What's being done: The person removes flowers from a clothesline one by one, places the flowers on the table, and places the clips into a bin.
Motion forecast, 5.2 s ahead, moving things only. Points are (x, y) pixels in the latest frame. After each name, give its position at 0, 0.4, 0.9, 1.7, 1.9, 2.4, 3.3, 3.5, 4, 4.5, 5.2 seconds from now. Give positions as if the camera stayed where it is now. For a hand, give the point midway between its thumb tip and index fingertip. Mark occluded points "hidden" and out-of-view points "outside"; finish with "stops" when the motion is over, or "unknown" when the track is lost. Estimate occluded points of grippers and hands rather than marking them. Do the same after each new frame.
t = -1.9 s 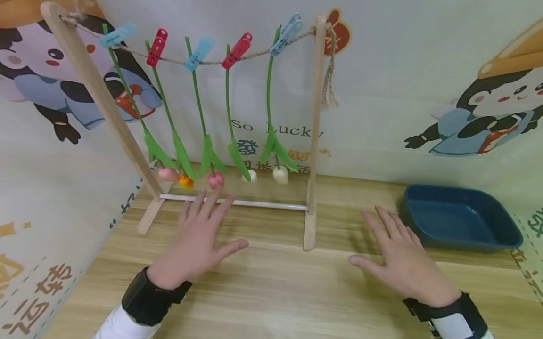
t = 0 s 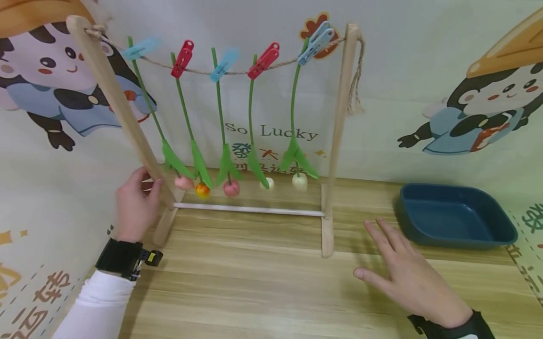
wooden clothesline rack: (250, 209) (270, 213) (294, 218) (307, 221) stops
light pink tulip: (164, 140) (164, 140) (164, 140) (164, 140) (164, 140) (164, 140) (164, 140) (238, 151) (239, 159) (234, 162) (240, 189)
bright blue clothespin: (140, 49) (140, 49) (140, 49) (140, 49) (140, 49) (140, 49) (140, 49) (140, 49) (249, 61) (254, 55) (359, 126)
left hand: (160, 172) (183, 176) (207, 181) (220, 183) (220, 183) (213, 174) (237, 131) (238, 131) (238, 134) (234, 139) (237, 186)
right hand: (348, 239) (347, 241) (349, 244) (344, 246) (344, 247) (339, 239) (278, 80) (258, 59) (254, 65) (262, 57) (356, 131)

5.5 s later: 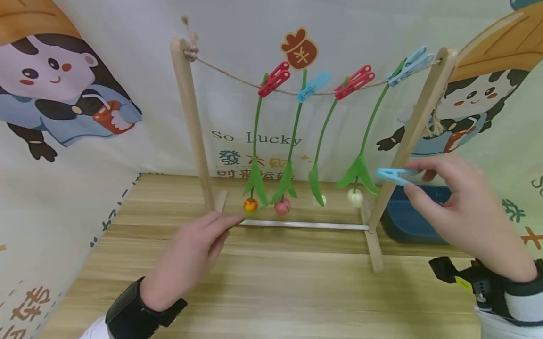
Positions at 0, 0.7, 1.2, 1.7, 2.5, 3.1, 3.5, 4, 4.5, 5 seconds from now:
light pink tulip: (219, 219) (206, 271) (205, 275) (201, 277) (218, 278) stops
orange tulip: (255, 157) (255, 157) (255, 157) (255, 157) (255, 157) (255, 157) (254, 156) (253, 163) (246, 170) (229, 182)
bright blue clothespin: (395, 175) (421, 210) (412, 218) (411, 223) stops
red clothespin: (274, 79) (274, 79) (274, 79) (274, 79) (274, 79) (274, 79) (273, 80) (274, 83) (291, 73) (334, 99)
left hand: (234, 222) (242, 255) (244, 258) (241, 259) (230, 195) (244, 145) (250, 138) (252, 142) (246, 150) (237, 170)
right hand: (390, 177) (411, 206) (402, 214) (402, 211) (418, 133) (295, 77) (273, 77) (275, 83) (290, 73) (334, 103)

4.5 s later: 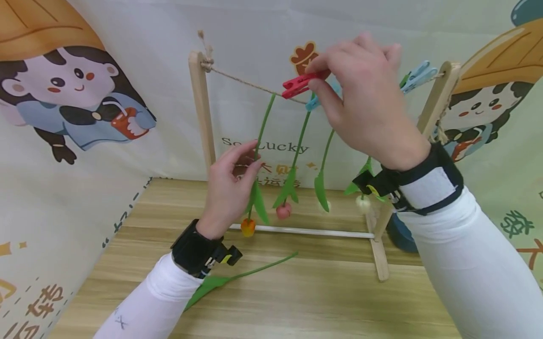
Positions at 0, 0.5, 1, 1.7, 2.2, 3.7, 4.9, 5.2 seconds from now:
orange tulip: (255, 175) (239, 186) (233, 216) (247, 270) (227, 286) (247, 281) stops
red clothespin: (301, 85) (341, 109) (422, 158) (435, 207) (423, 226) (413, 233) stops
left hand: (255, 155) (246, 174) (243, 208) (259, 260) (260, 270) (261, 244) (286, 155) (292, 155)
right hand: (299, 84) (341, 112) (421, 157) (424, 206) (412, 224) (422, 188) (332, 85) (322, 91)

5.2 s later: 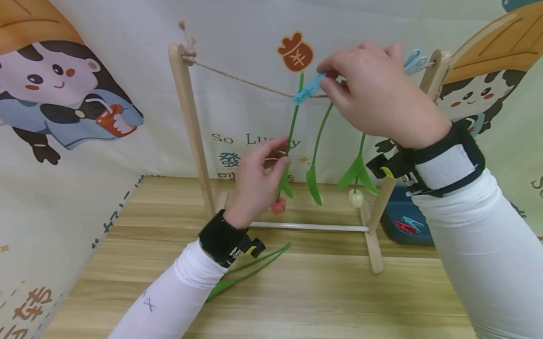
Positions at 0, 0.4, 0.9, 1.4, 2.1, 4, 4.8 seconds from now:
dark pink tulip: (285, 163) (285, 165) (281, 168) (270, 176) (244, 208) (221, 291) (224, 292)
bright blue clothespin: (310, 89) (310, 91) (317, 89) (337, 79) (394, 160) (417, 221) (418, 222)
left hand: (282, 151) (281, 152) (278, 156) (267, 166) (244, 203) (248, 269) (260, 213)
right hand: (310, 84) (311, 86) (319, 84) (341, 80) (395, 162) (411, 221) (437, 146)

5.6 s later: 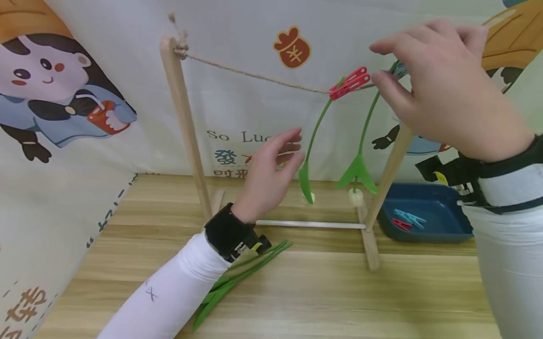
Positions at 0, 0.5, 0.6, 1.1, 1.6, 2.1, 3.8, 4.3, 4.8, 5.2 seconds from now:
white tulip with one visible leaf: (306, 161) (308, 163) (308, 162) (306, 163) (298, 171) (280, 188) (237, 293) (237, 292) (239, 291) (238, 297)
red clothespin: (350, 83) (349, 84) (350, 84) (351, 83) (362, 75) (376, 114) hidden hidden (412, 225) (412, 225)
left hand: (293, 145) (304, 145) (304, 146) (303, 149) (296, 156) (280, 175) (260, 265) (256, 263) (259, 258) (273, 221)
right hand: (362, 72) (348, 82) (347, 83) (353, 79) (366, 72) (377, 120) unknown

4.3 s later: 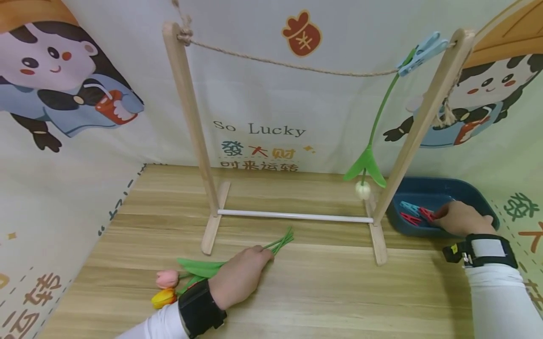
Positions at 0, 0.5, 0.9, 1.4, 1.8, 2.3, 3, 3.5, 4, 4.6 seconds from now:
white tulip with two leaves: (370, 146) (370, 146) (370, 146) (370, 146) (370, 146) (368, 150) (349, 159) (318, 180) (270, 204) (238, 234)
pale blue clothespin: (423, 54) (423, 54) (423, 54) (423, 54) (422, 55) (421, 56) (436, 36) (484, 31) (505, 95) (446, 173)
left hand: (261, 256) (264, 252) (279, 215) (314, 162) (349, 134) (365, 134) (347, 147) (323, 170) (285, 193) (251, 227)

